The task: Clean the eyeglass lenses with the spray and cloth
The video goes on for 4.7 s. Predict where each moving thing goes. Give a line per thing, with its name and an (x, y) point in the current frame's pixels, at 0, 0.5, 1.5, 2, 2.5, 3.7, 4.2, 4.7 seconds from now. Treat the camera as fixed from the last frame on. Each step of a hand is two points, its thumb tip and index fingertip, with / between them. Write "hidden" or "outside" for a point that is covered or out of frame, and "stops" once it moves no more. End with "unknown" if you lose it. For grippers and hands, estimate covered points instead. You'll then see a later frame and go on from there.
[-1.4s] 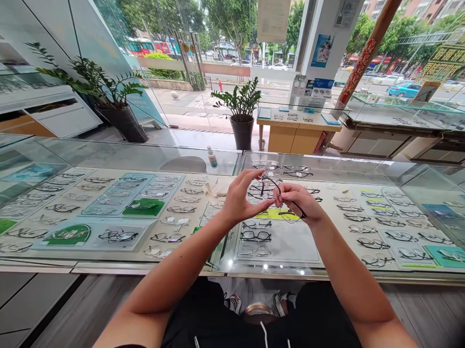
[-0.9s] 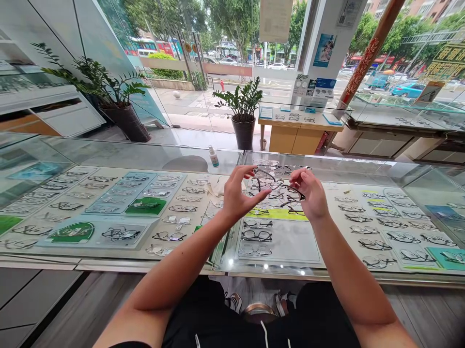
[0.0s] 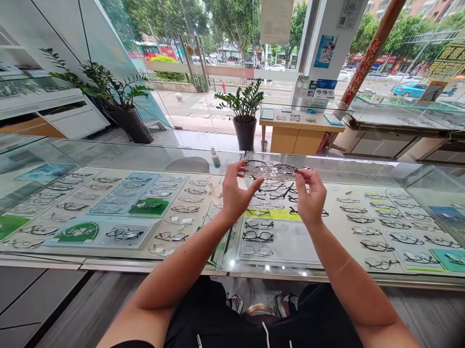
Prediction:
black half-rim eyeglasses: (273, 171) (284, 141) (292, 118) (292, 117) (287, 119) (284, 121) (282, 123) (282, 124)
left hand: (261, 178)/(248, 161) (250, 144)/(254, 130) (250, 123)/(250, 110) (265, 130)/(258, 109) (270, 133)/(252, 115) (271, 135)/(251, 120) (274, 136)/(247, 121) (275, 137)/(247, 116)
right hand: (298, 175)/(296, 174) (316, 142)/(314, 140) (328, 125)/(325, 120) (330, 124)/(327, 119) (325, 126)/(322, 122) (325, 126)/(319, 121) (319, 125)/(320, 124) (318, 124)/(314, 129)

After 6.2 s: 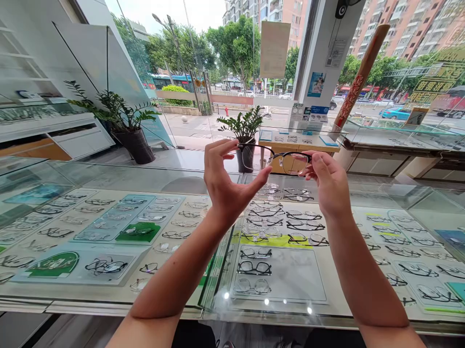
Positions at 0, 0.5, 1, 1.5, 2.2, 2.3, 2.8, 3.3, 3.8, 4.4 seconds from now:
black half-rim eyeglasses: (275, 159) (274, 159) (277, 159) (277, 159) (275, 159) (280, 166) (293, 196) (294, 197) (286, 188) (284, 183)
left hand: (268, 169)/(240, 144) (266, 169)/(239, 143) (268, 168)/(244, 146) (270, 168)/(248, 148) (268, 167)/(248, 146) (272, 173)/(254, 147) (280, 194)/(275, 159) (281, 196)/(278, 162) (281, 195)/(278, 160) (280, 189)/(281, 157)
right hand: (313, 153)/(301, 156) (312, 154)/(301, 157) (316, 155)/(301, 155) (317, 156)/(303, 154) (316, 156)/(296, 157) (322, 153)/(297, 157) (285, 175)/(282, 173) (293, 167)/(281, 173) (288, 190)/(278, 183) (285, 189)/(277, 183)

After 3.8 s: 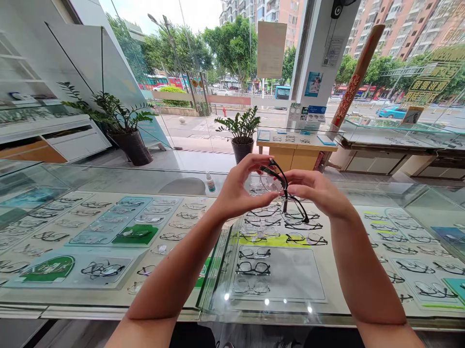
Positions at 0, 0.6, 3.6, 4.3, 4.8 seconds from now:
black half-rim eyeglasses: (282, 189) (281, 183) hidden (277, 203) (267, 194)
right hand: (284, 190)/(274, 183) (281, 189)/(273, 183) (351, 200)/(351, 205) (282, 205)/(282, 207) (291, 206)/(291, 207)

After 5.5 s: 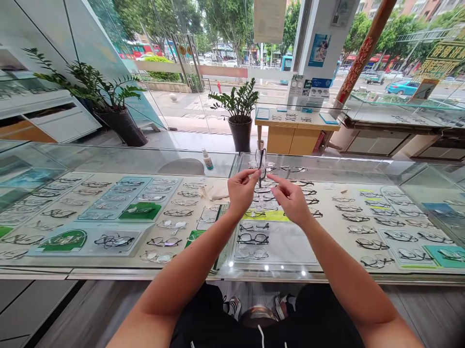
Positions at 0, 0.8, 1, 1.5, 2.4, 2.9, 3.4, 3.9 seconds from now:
black half-rim eyeglasses: (262, 168) (275, 173) (273, 176) (276, 180) (285, 178) (288, 175) (286, 177) (273, 187)
small spray bottle: (208, 160) (208, 160) (208, 160) (208, 160) (208, 160) (221, 166) (243, 175) (252, 185)
left hand: (261, 171)/(260, 173) (272, 182)/(270, 186) (273, 180)/(270, 184) (276, 180)/(276, 181) (234, 161)/(232, 159) unknown
right hand: (274, 188)/(266, 178) (288, 178)/(294, 160) (278, 184)/(276, 173) (273, 184)/(268, 182) (281, 179)/(277, 181) (284, 177)/(279, 179) (283, 178)/(278, 181) (271, 189)/(269, 196)

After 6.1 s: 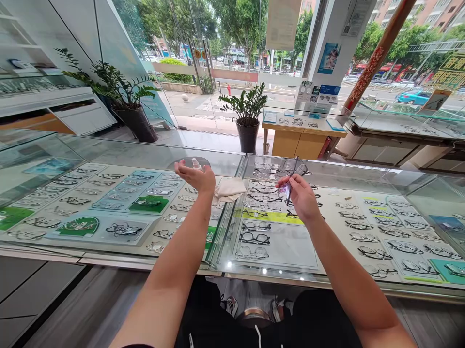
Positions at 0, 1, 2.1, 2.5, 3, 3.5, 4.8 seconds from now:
black half-rim eyeglasses: (291, 180) (292, 180) (291, 180) (290, 182) (278, 189) (277, 190) (269, 188)
beige cleaning cloth: (230, 189) (232, 188) (261, 174) (264, 178) (260, 189) (262, 189) (282, 190)
left hand: (205, 168)/(190, 160) (229, 188)/(220, 186) (249, 179)/(248, 147) (262, 186)/(267, 161) (261, 178)/(269, 176) (270, 178)/(271, 180) (269, 176)/(272, 178)
right hand: (290, 177)/(286, 183) (290, 178)/(287, 182) (290, 179)/(287, 184) (293, 183)/(289, 189) (279, 193)/(276, 201) (277, 195)/(274, 202) unknown

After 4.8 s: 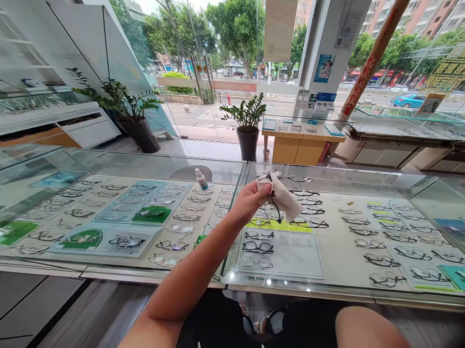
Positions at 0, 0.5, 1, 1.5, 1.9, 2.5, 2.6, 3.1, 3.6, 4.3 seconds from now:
black half-rim eyeglasses: (272, 196) (272, 195) (276, 196) (281, 197) (280, 203) (282, 201) (281, 201) (278, 204) stops
beige cleaning cloth: (285, 198) (285, 197) (279, 187) (282, 188) (282, 192) (286, 191) (285, 189) (283, 194) stops

